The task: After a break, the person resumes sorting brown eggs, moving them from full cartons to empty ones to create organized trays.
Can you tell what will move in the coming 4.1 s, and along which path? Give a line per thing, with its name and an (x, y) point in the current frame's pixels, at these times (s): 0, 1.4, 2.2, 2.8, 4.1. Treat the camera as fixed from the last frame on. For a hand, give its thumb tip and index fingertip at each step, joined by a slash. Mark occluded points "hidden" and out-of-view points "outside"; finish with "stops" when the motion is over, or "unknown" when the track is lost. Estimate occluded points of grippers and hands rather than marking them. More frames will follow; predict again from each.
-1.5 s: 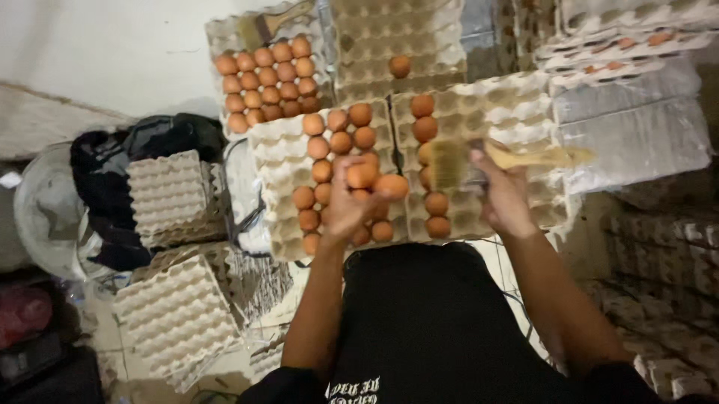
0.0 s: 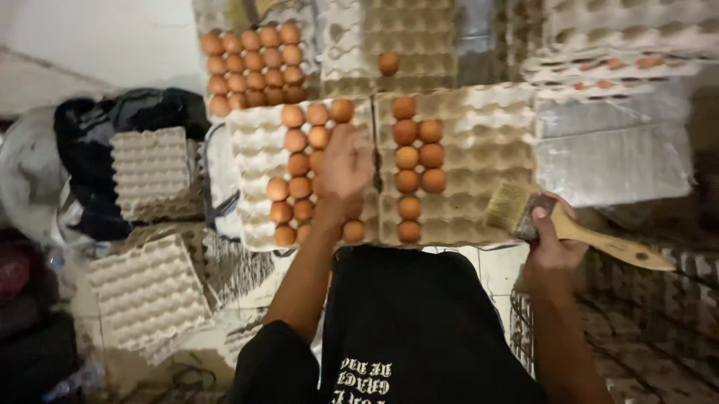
wooden-handled paintbrush: (567, 228) (340, 214) (300, 226) (325, 216) (556, 220)
brown egg: (277, 190) (256, 212) (267, 244) (263, 250) (434, 201)
brown egg: (281, 212) (272, 217) (259, 216) (252, 236) hidden
brown egg: (285, 235) (285, 235) (281, 235) (278, 235) (431, 221)
left hand: (372, 151)/(365, 142) (261, 215)/(270, 202) (253, 222)/(258, 212) (283, 243)/(250, 225) (434, 240)/(435, 212)
right hand: (536, 214)/(550, 202) (294, 216)/(314, 216) (268, 226)/(269, 218) (279, 219)/(301, 222) (515, 198)/(535, 185)

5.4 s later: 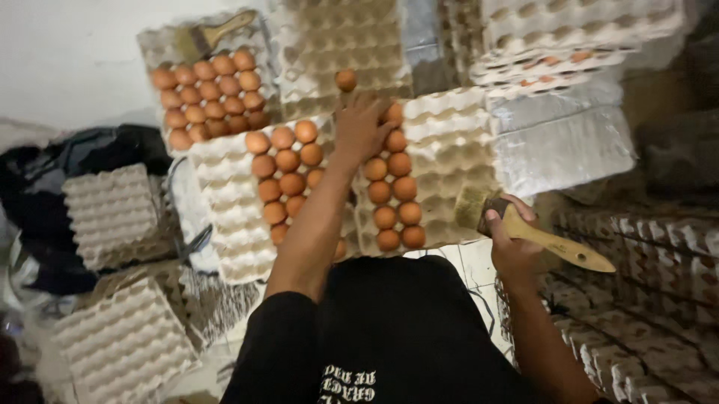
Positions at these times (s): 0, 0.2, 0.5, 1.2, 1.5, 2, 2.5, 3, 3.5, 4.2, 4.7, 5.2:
wooden-handled paintbrush: (528, 231) (505, 231) (448, 218) (311, 253) (358, 238) (329, 245) (332, 227) (359, 227) (325, 218) (487, 218) (569, 226) (586, 217)
brown egg: (280, 233) (284, 242) (290, 255) (277, 258) (277, 261) (277, 265) (277, 270) (247, 208) (265, 248) (360, 223) (401, 213) (435, 204)
brown egg: (274, 212) (274, 212) (274, 212) (274, 212) (274, 212) (269, 244) (267, 242) (256, 234) (246, 226) (361, 201) (388, 192) (413, 185)
brown egg: (268, 190) (268, 190) (268, 190) (268, 190) (268, 190) (268, 190) (268, 190) (272, 208) (273, 219) (388, 215) (404, 192) (417, 171)
left hand: (396, 133)/(391, 109) (335, 155)/(332, 142) (297, 269)/(278, 258) (262, 256)/(279, 249) (263, 239)/(266, 237) (281, 256)/(278, 238) (255, 249)/(267, 239) (282, 213)/(244, 200) (253, 229)/(242, 218) (388, 224)/(365, 192) (451, 205)/(446, 186) (460, 174)/(448, 145)
right hand: (489, 219)/(502, 206) (468, 216)/(479, 201) (413, 211)/(421, 201) (263, 261)/(272, 247) (320, 250)/(331, 243) (309, 239)/(329, 227) (298, 252)/(303, 233) (315, 233)/(326, 227) (290, 218)/(288, 206) (447, 212)/(462, 202) (529, 209)/(544, 198) (546, 198)/(561, 187)

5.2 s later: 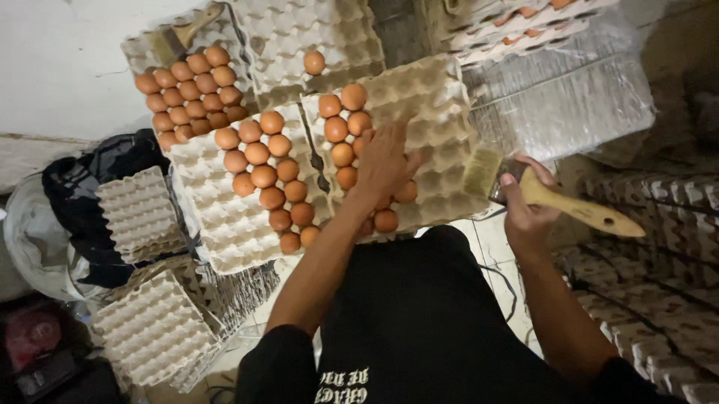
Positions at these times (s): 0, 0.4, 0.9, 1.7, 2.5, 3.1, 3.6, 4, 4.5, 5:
wooden-handled paintbrush: (545, 196) (520, 209) (371, 206) (263, 209) (276, 200) (272, 207) (372, 217) (393, 210) (271, 180) (336, 191)
brown egg: (377, 174) (399, 166) stops
brown egg: (381, 159) (394, 142) stops
brown egg: (244, 184) (244, 184) (228, 190) (248, 213) (252, 225) (254, 234) (269, 204) (245, 196) (211, 185) (242, 204)
brown egg: (235, 160) (235, 160) (235, 160) (235, 160) (233, 182) (249, 201) (265, 174) (203, 134) (198, 162) (227, 172)
brown egg: (227, 138) (227, 138) (227, 138) (227, 138) (227, 138) (227, 138) (227, 138) (228, 136) (233, 164) (262, 177)
left hand: (423, 158)/(409, 129) (345, 157)/(349, 156) (226, 201)/(218, 186) (232, 202)/(249, 206) (232, 206)/(231, 185) (239, 205)/(258, 203) (252, 178)/(239, 175) (239, 142)/(186, 128) (224, 181)/(192, 154) (244, 187)/(224, 163)
right hand: (501, 178)/(518, 165) (491, 198)/(498, 184) (332, 201)/(341, 179) (230, 218)/(245, 212) (228, 211)/(231, 187) (234, 215)/(237, 199) (320, 215)/(334, 221) (356, 206)/(367, 193) (221, 184)/(235, 168) (309, 210)/(304, 200)

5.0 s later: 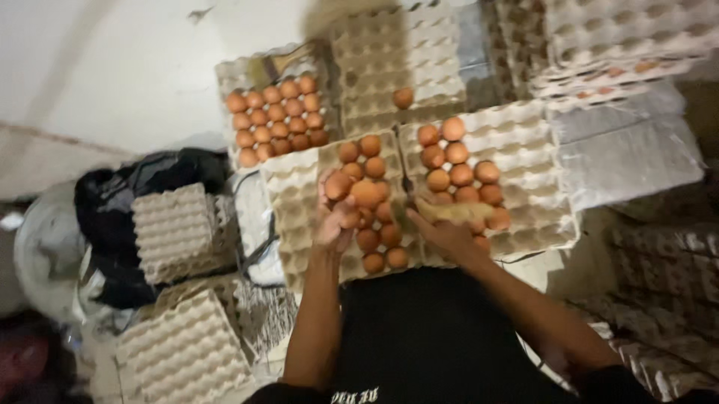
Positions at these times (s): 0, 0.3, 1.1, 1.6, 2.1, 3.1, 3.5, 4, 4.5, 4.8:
wooden-handled paintbrush: (449, 210) (518, 244) (623, 252) (626, 229) (526, 238) (432, 259) (458, 249) (418, 258) (459, 237) (408, 236)
brown egg: (349, 217) hidden hidden hidden hidden (499, 242) stops
brown egg: (338, 185) (462, 135) (470, 129) stops
brown egg: (366, 193) (471, 156) (477, 151) stops
brown egg: (374, 263) (374, 263) (374, 263) (374, 263) (373, 264) (346, 250) (353, 261) (362, 275) (341, 213) (345, 230)
brown egg: (368, 239) (368, 239) (368, 239) (368, 239) (368, 239) (368, 239) (364, 240) (357, 249) (342, 233) (332, 224)
left hand: (357, 200)/(334, 177) (476, 169)/(471, 130) (505, 148)/(487, 136) (521, 256)/(521, 243) (387, 270)/(366, 262) (354, 252)/(356, 254) (370, 248)/(357, 249) (356, 259)/(356, 248) (373, 221)/(339, 209) (360, 234)/(330, 218)
right hand: (418, 227)/(416, 217) (474, 237)/(487, 226) (570, 233)/(580, 219) (577, 216)/(591, 202) (477, 234)/(492, 220) (399, 270)/(415, 269) (414, 251)/(424, 245) (376, 256)/(386, 244) (413, 238)/(433, 249) (392, 231)/(410, 230)

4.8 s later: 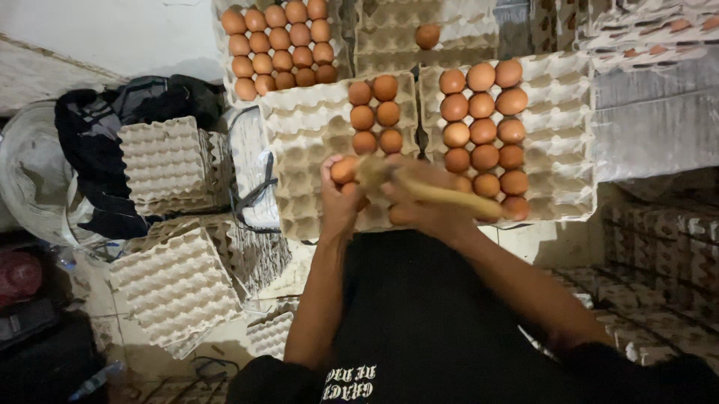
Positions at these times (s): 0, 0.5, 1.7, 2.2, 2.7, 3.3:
wooden-handled paintbrush: (427, 191) (441, 200) outside outside (574, 189) (470, 211)
brown egg: (356, 179) (359, 210) (556, 205) stops
brown egg: (344, 171) (352, 178) hidden (551, 182) stops
brown egg: (368, 174) hidden hidden (552, 155) stops
left hand: (373, 184)/(341, 164) (360, 192)/(345, 175) (569, 194)/(569, 170) (518, 179)/(521, 174) (408, 223)/(396, 209) (376, 201)/(387, 203)
right hand: (411, 184)/(430, 185) (400, 201)/(408, 187) (685, 196)/(711, 189) (694, 199)/(703, 193) (559, 179)/(535, 184) (426, 216)/(440, 213)

